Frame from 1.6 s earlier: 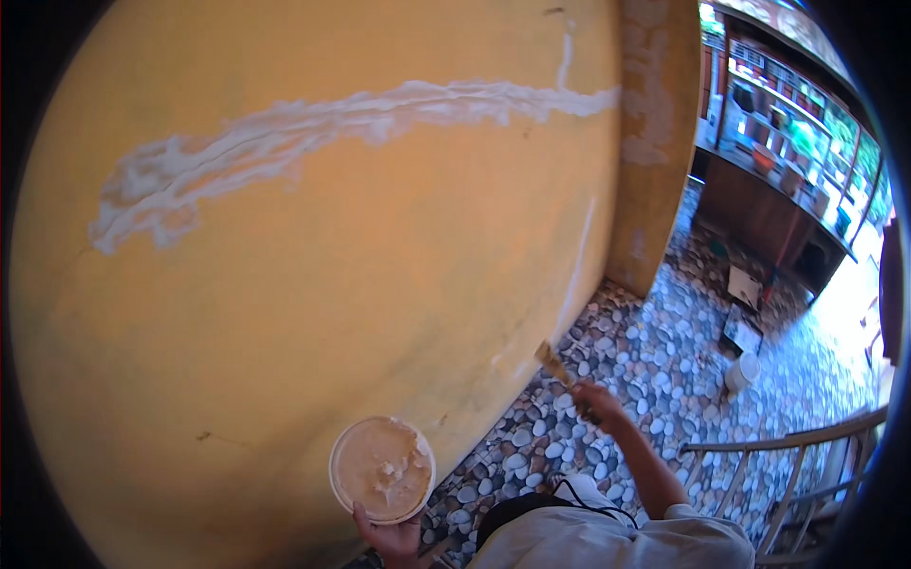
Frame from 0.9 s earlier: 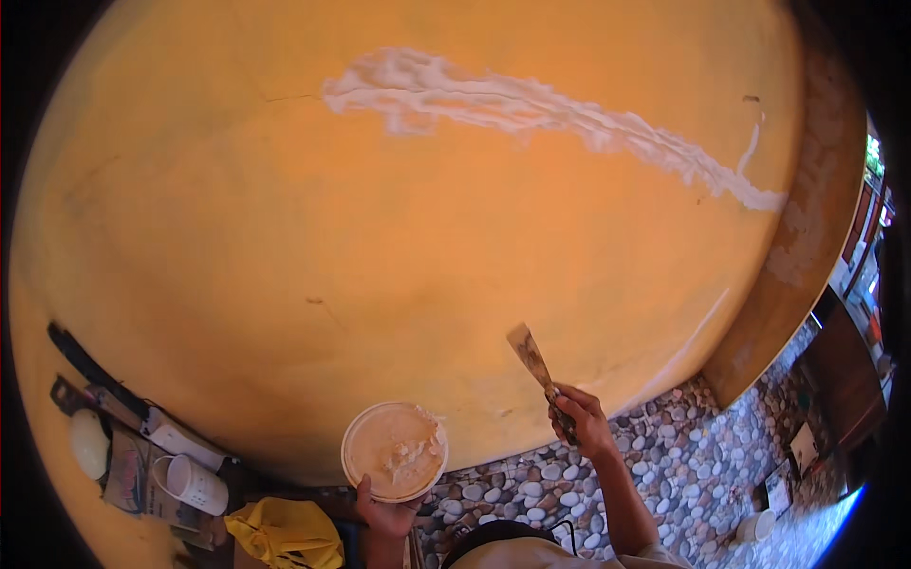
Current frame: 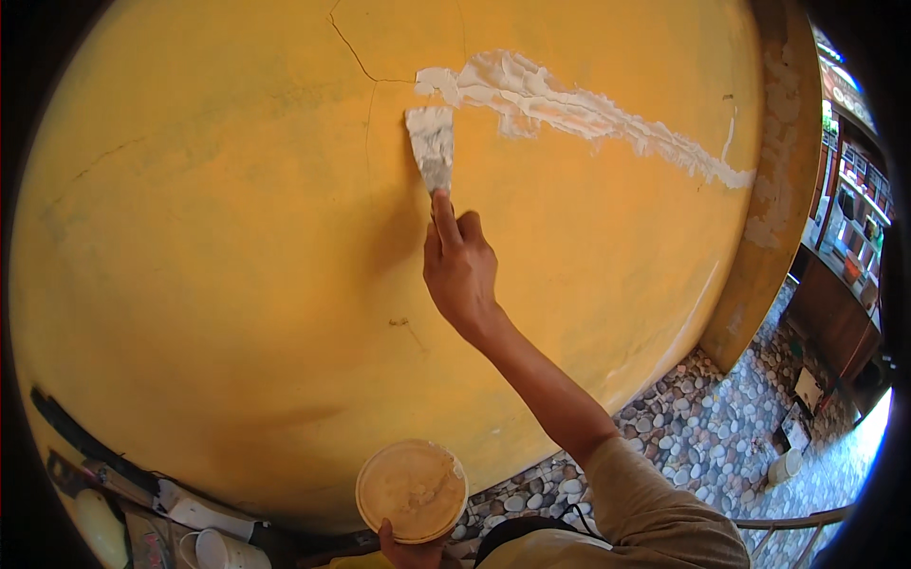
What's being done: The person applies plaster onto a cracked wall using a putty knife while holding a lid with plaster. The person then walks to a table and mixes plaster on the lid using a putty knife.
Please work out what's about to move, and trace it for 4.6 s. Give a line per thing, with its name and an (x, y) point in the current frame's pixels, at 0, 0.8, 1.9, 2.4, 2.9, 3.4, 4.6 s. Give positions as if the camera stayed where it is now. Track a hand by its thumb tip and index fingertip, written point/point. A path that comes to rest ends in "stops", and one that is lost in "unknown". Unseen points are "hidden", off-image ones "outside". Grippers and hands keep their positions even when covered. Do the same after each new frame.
round white lid with plaster: (411, 491) (418, 484) (419, 486) (419, 483) (424, 488) (425, 486) (535, 441)
putty knife with dark handle: (436, 171) (427, 196) (412, 154) (471, 187) (395, 224) (358, 202) (637, 467)
left hand: (381, 524)/(406, 493) (383, 509)/(410, 487) (384, 509)/(411, 489) (387, 507)/(413, 484) (393, 514)/(415, 491) (396, 511)/(419, 487) (488, 451)/(514, 436)
right hand: (439, 228)/(444, 191) (436, 245)/(437, 213) (438, 206)/(428, 171) (512, 226)/(489, 194) (435, 270)/(413, 241) (419, 232)/(390, 210) (627, 488)/(626, 481)

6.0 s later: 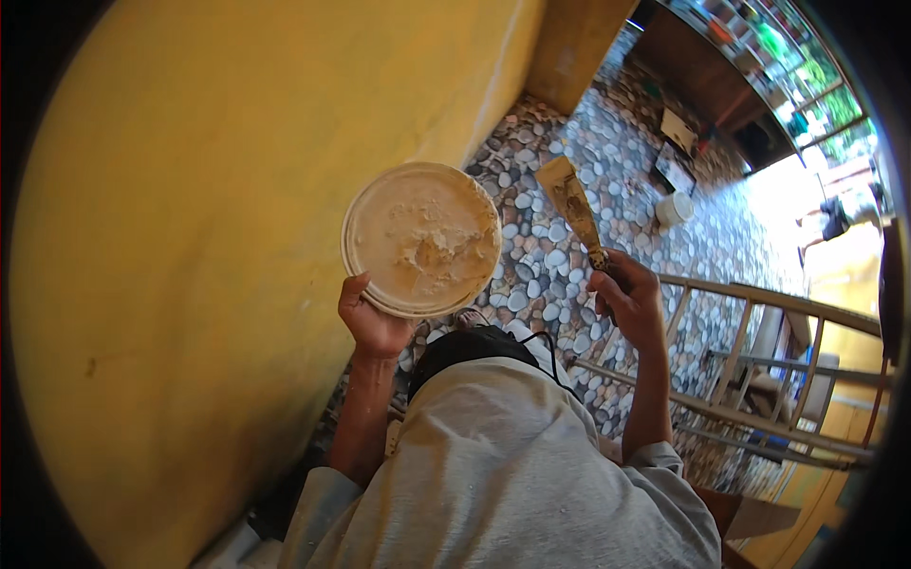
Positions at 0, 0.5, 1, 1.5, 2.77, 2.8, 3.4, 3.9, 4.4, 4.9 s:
round white lid with plaster: hidden (371, 286) (358, 291) (357, 297) (622, 154) (627, 153) (739, 134) (783, 176) (801, 203) (814, 196)
putty knife with dark handle: (584, 230) (458, 292) (425, 303) (418, 321) (680, 209) (683, 211) (774, 190) (805, 222) (824, 236) (836, 219)
right hand: (600, 288)/(597, 264) (525, 307)/(505, 288) (492, 313)/(457, 297) (470, 336)/(430, 316) (671, 235)/(676, 231) (674, 233)/(680, 231) (768, 200)/(777, 203) (800, 230)/(808, 230) (821, 246)/(827, 244) (837, 231)/(839, 226)

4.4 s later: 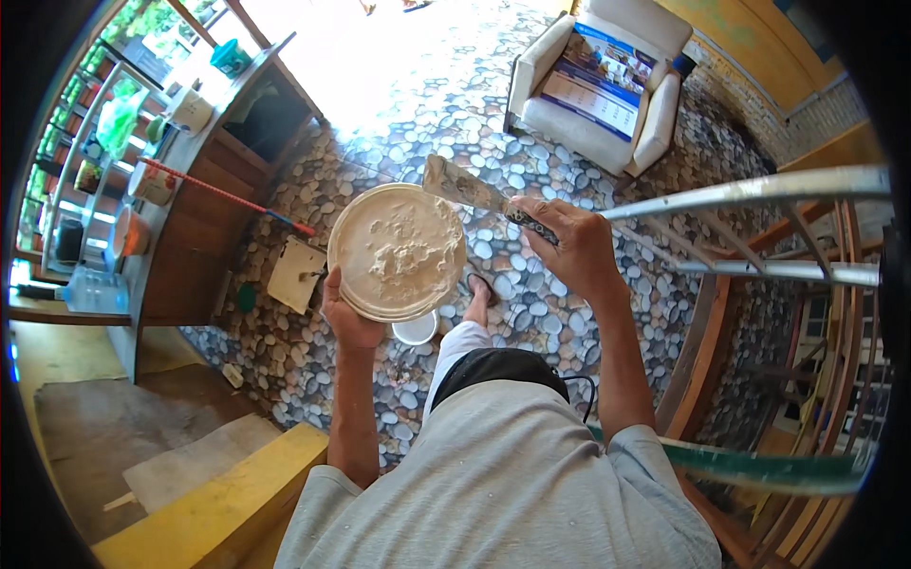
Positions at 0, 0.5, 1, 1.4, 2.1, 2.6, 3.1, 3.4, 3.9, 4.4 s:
round white lid with plaster: (396, 252) (348, 124) (290, 96) (254, 88) (243, 105) stops
putty knife with dark handle: (491, 201) (392, 54) (309, 34) (268, 40) (250, 64) (248, 67) (247, 66) (251, 67) (247, 66) (242, 68)
left hand: (336, 271)/(360, 246) (306, 143)/(328, 128) (258, 113)/(271, 104) (230, 104)/(242, 95) (223, 117)/(237, 119) stops
right hand: (527, 234)/(518, 201) (428, 53)/(411, 45) (333, 23)/(320, 23) (286, 32)/(275, 32) (264, 54)/(254, 56) (263, 57)/(251, 60) (262, 55)/(251, 59) (265, 55)/(254, 59) (262, 56)/(250, 58) (258, 55)/(246, 61)

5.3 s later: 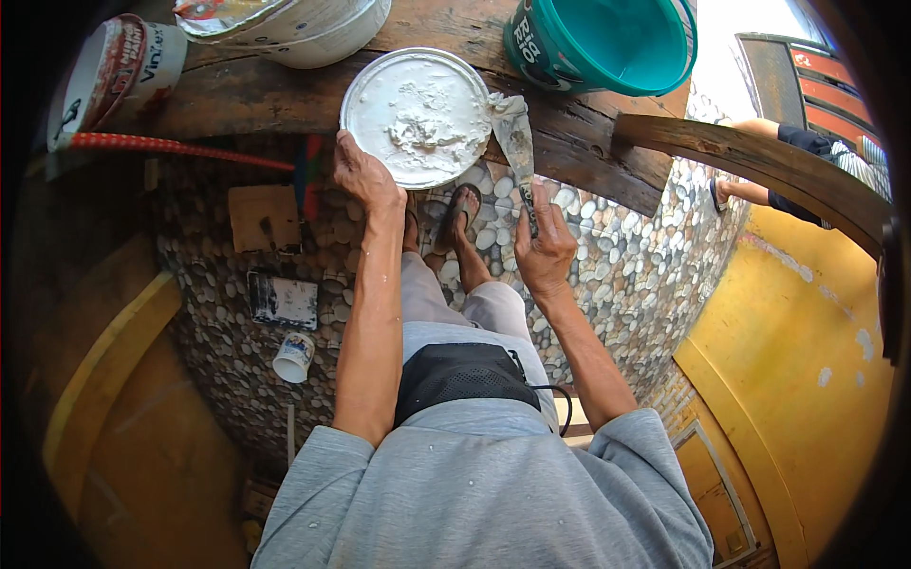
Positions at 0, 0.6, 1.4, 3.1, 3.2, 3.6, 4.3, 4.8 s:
round white lid with plaster: (416, 118) (417, 117) (412, 108) (429, 100) (430, 102) (430, 100) (425, 101) (418, 107)
putty knife with dark handle: (520, 161) (497, 172) (471, 158) (533, 210) (536, 212) (524, 199) (514, 177) (510, 174)
left hand: (338, 132)/(356, 123) (341, 137)/(359, 128) (346, 145)/(362, 136) (356, 141)/(382, 124) (356, 141)/(382, 123) (357, 138)/(384, 120) (357, 143)/(383, 128) (351, 147)/(377, 137)
right hand: (527, 212)/(536, 178) (495, 222)/(511, 188) (461, 207)/(483, 170) (544, 264)/(554, 232) (543, 261)/(555, 231) (526, 249)/(537, 224) (567, 226)/(550, 189) (570, 214)/(551, 182)

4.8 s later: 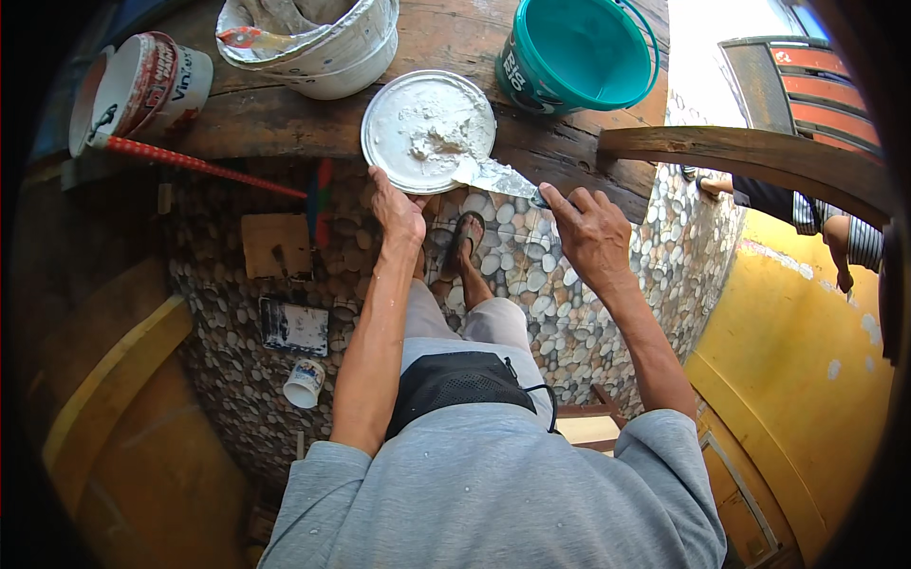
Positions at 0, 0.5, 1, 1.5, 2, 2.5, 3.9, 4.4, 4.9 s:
round white lid with plaster: (428, 131) (429, 135) (435, 131) (445, 119) (436, 99) stops
putty knife with dark handle: (510, 184) (515, 168) (482, 161) (518, 169) (467, 156) (290, 189) (309, 202) (303, 219) (315, 198)
paintbrush with orange-tipped handle: (265, 40) (265, 40) (265, 40) (265, 40) (265, 40) (265, 40) (614, 25) (623, 41) (648, 68)
left hand: (370, 166)/(391, 159) (368, 169)/(392, 159) (382, 169)/(406, 157) (392, 154)/(411, 154) (395, 163)/(407, 167) (306, 215)/(324, 206) (290, 225)/(317, 215) (287, 238)/(312, 230) (298, 216)/(325, 209)
right hand: (563, 215)/(544, 187) (562, 198)/(549, 172) (503, 205)/(500, 192) (527, 216)/(534, 196) (487, 213)/(476, 208) (318, 93)/(324, 62) (585, 13)/(598, 20) (631, 36)/(629, 50) (669, 79)/(658, 79)

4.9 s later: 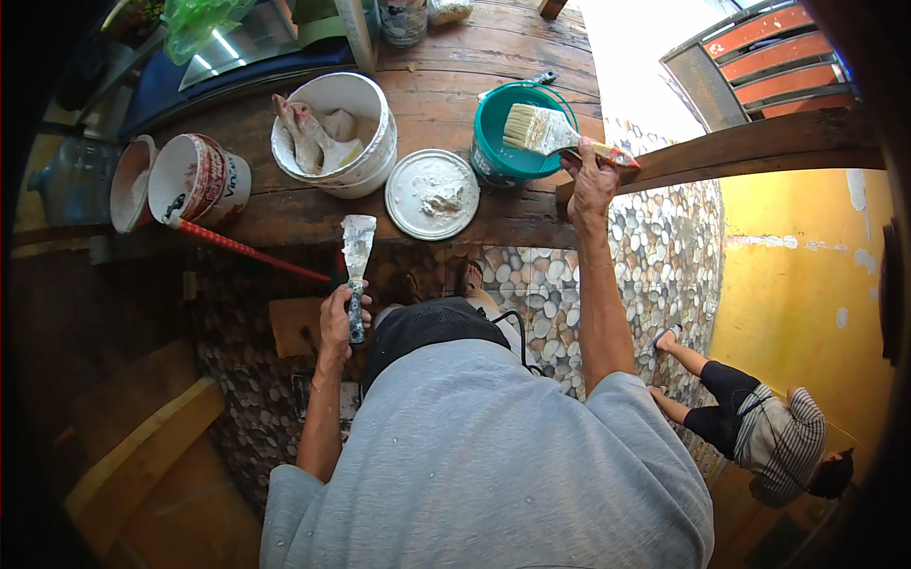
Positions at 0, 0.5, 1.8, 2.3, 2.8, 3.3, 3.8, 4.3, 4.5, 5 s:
putty knife with dark handle: (356, 275) (357, 278) (365, 276) (370, 275) (383, 252) (387, 250) (387, 236) (382, 242) stops
paintbrush with orange-tipped handle: (565, 139) (491, 173) (459, 189) (458, 204) (475, 189) (465, 195) (473, 214) (468, 194) (465, 196) (468, 139)
left hand: (345, 288)/(363, 283) (346, 290)/(363, 286) (355, 290)/(372, 287) (356, 284)/(372, 285) (371, 260)/(386, 263) (380, 259)/(388, 259) (392, 253)/(386, 246) (388, 262)/(378, 257) (387, 266)/(378, 262) (387, 273)/(376, 264)
right hand: (585, 139)/(580, 140) (504, 172)/(506, 166) (463, 195)/(467, 186) (456, 213)/(462, 202) (483, 188)/(484, 183) (472, 198)/(474, 190) (480, 220)/(482, 212) (471, 204)/(474, 193) (470, 207)/(472, 196) (481, 142)/(484, 131)

